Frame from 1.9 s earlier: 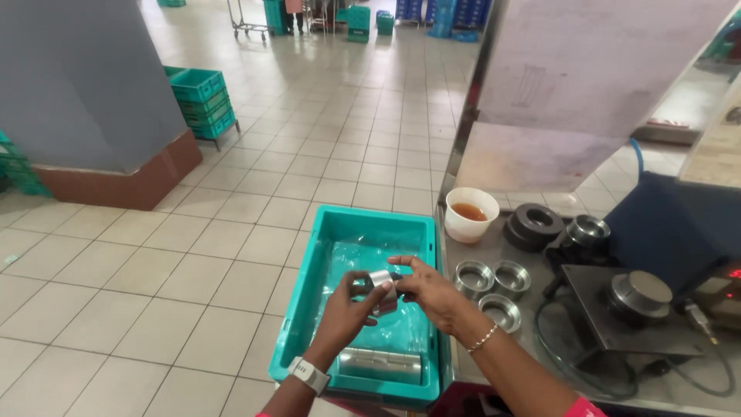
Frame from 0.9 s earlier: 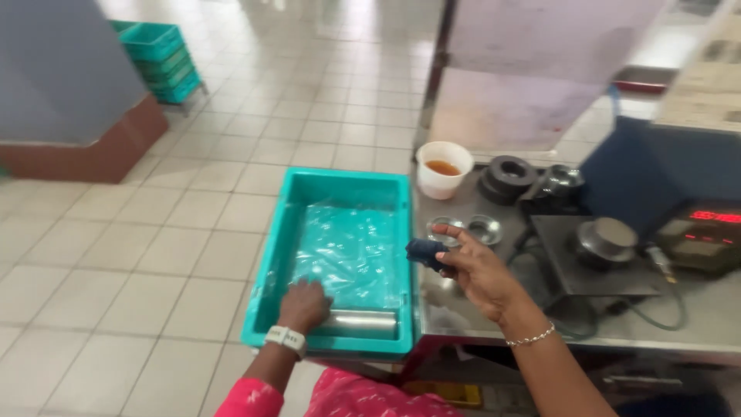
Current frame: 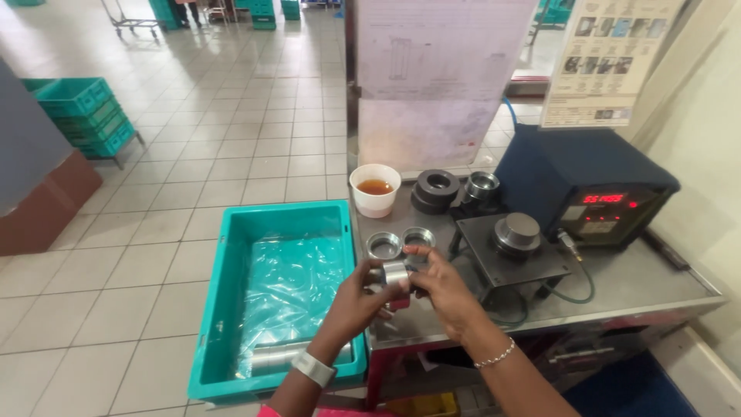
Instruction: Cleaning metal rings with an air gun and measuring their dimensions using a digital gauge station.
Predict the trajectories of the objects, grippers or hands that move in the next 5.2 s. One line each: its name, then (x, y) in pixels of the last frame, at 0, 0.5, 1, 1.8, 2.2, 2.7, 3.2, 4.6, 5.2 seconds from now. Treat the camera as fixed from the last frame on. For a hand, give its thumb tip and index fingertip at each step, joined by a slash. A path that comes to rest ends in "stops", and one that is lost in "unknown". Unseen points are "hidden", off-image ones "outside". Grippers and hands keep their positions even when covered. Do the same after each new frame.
shiny metal ring: (395, 278) (333, 293) (305, 313) (250, 353) (250, 353) (250, 353) (250, 353) (250, 353) hidden
shiny metal ring: (383, 247) (383, 247) (383, 247) (410, 270) (379, 288) (254, 314) hidden (227, 356) hidden
shiny metal ring: (418, 241) (418, 241) (418, 241) (418, 241) (418, 241) (418, 241) (418, 241) (358, 272) (337, 332)
small dark blue abrasive sheet: (417, 284) (355, 296) (364, 286) (436, 274) (405, 289) (373, 288) (414, 291) (378, 282) (407, 334)
left hand: (409, 303)/(390, 258) (352, 297)/(342, 273) (259, 348)/(244, 346) (418, 295)/(408, 247) (390, 302)/(374, 265) (272, 325)/(253, 297) (258, 334)/(259, 332) (363, 271)/(363, 263) (345, 334)/(338, 323)
right hand: (408, 276)/(406, 253) (354, 290)/(348, 259) (374, 284)/(369, 257) (437, 275)/(438, 261) (397, 280)/(392, 258) (376, 285)/(374, 260) (418, 286)/(415, 265) (388, 284)/(382, 245) (447, 374)/(446, 338)

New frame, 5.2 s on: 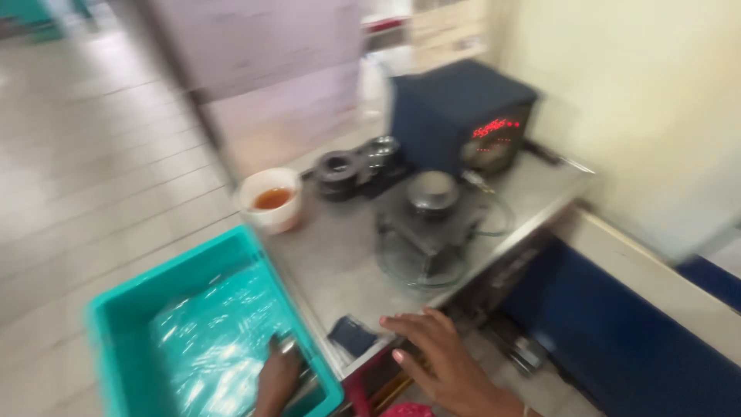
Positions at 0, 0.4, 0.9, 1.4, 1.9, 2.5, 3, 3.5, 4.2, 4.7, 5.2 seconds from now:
left hand: (298, 349)/(287, 341) (380, 284)/(370, 255) outside unknown
right hand: (401, 357)/(389, 323) outside unknown

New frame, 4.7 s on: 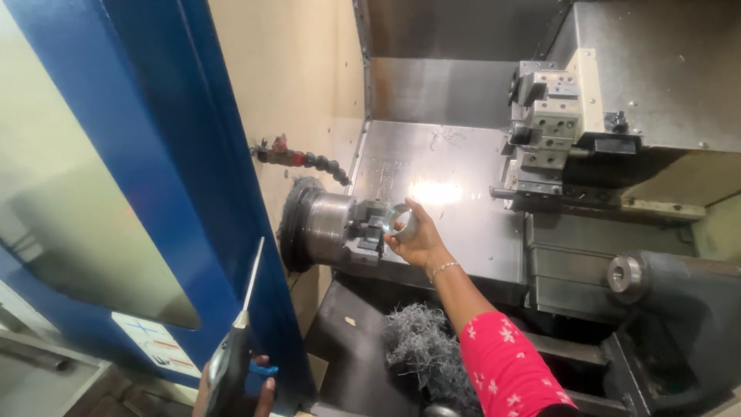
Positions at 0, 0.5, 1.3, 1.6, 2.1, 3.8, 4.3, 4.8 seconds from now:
black air gun with blue hose: (232, 368) (360, 340) (388, 268) (381, 287) (400, 277) hidden hidden (203, 345)
shiny metal ring: (401, 222) (415, 226) (478, 385) (483, 391) (482, 387) (371, 240) (367, 244) (370, 249)
left hand: (266, 376)/(232, 342) (368, 367)/(344, 338) (378, 296)/(370, 289) (368, 311)/(363, 305) (391, 307)/(381, 299) unknown
right hand: (407, 199)/(389, 212) (421, 203)/(409, 219) (481, 359)/(470, 363) (495, 374)/(473, 377) (494, 370)/(476, 373) (369, 234)/(373, 235) (364, 236)/(369, 240) (370, 242)/(370, 245)

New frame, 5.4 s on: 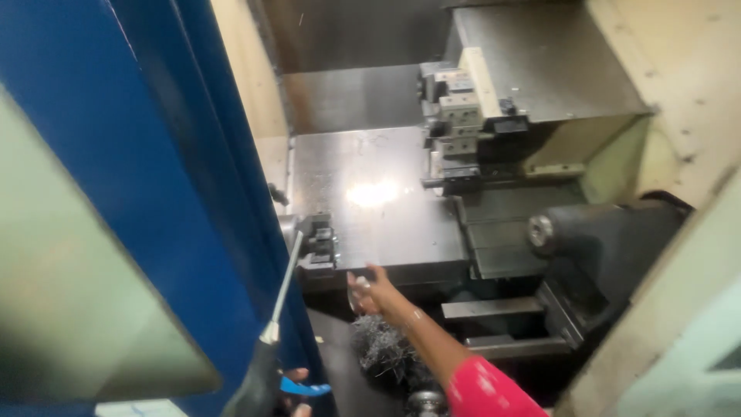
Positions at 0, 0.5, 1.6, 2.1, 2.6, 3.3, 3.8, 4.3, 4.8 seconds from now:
black air gun with blue hose: (259, 382) (276, 409) hidden hidden outside outside outside outside outside
blue sliding machine door with window: (122, 243) (171, 232) (210, 270) stops
shiny metal ring: (361, 292) outside outside outside outside outside outside outside outside
left hand: (281, 384)/(255, 355) outside unknown
right hand: (353, 278)/(363, 276) outside (487, 376)/(475, 393) outside outside outside outside outside outside

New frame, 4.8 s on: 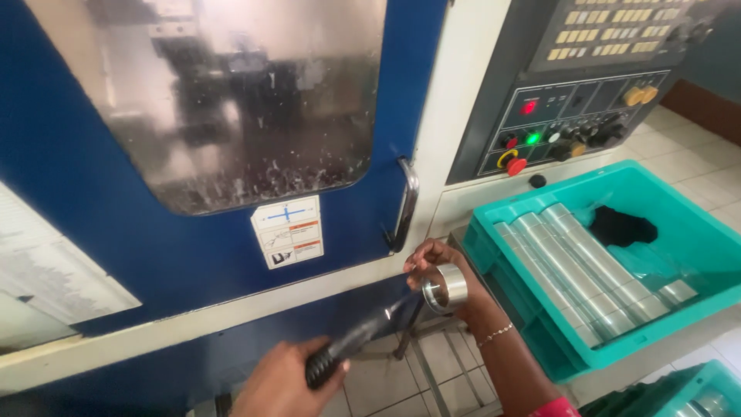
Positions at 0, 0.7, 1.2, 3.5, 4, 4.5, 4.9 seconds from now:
black air gun with blue hose: (343, 347) (315, 391) (318, 399) hidden hidden hidden hidden
shiny metal ring: (445, 287) (437, 298) (409, 322) hidden hidden hidden hidden
left hand: (344, 379)/(333, 366) (321, 416)/(304, 401) outside/(318, 416) (277, 410)/(271, 363) unknown
right hand: (414, 261)/(417, 260) (414, 267)/(416, 280) (386, 301)/(395, 293) (228, 388)/(221, 399) unknown

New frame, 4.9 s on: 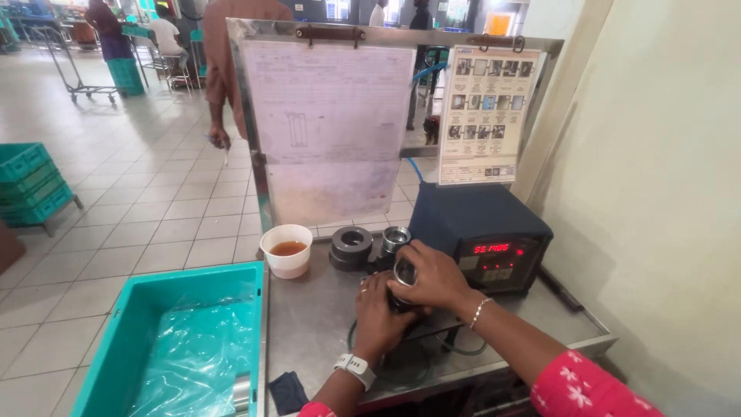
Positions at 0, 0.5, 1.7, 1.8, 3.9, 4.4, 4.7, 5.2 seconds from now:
shiny metal ring: (405, 272) (411, 287) (421, 282) (417, 284) hidden hidden hidden hidden
left hand: (426, 311)/(392, 273) (427, 313)/(391, 271) (426, 301)/(436, 261) (433, 298)/(429, 265) unknown
right hand: (392, 285)/(405, 259) (404, 277)/(396, 276) (566, 412)/(539, 385) (552, 400)/(527, 362) unknown

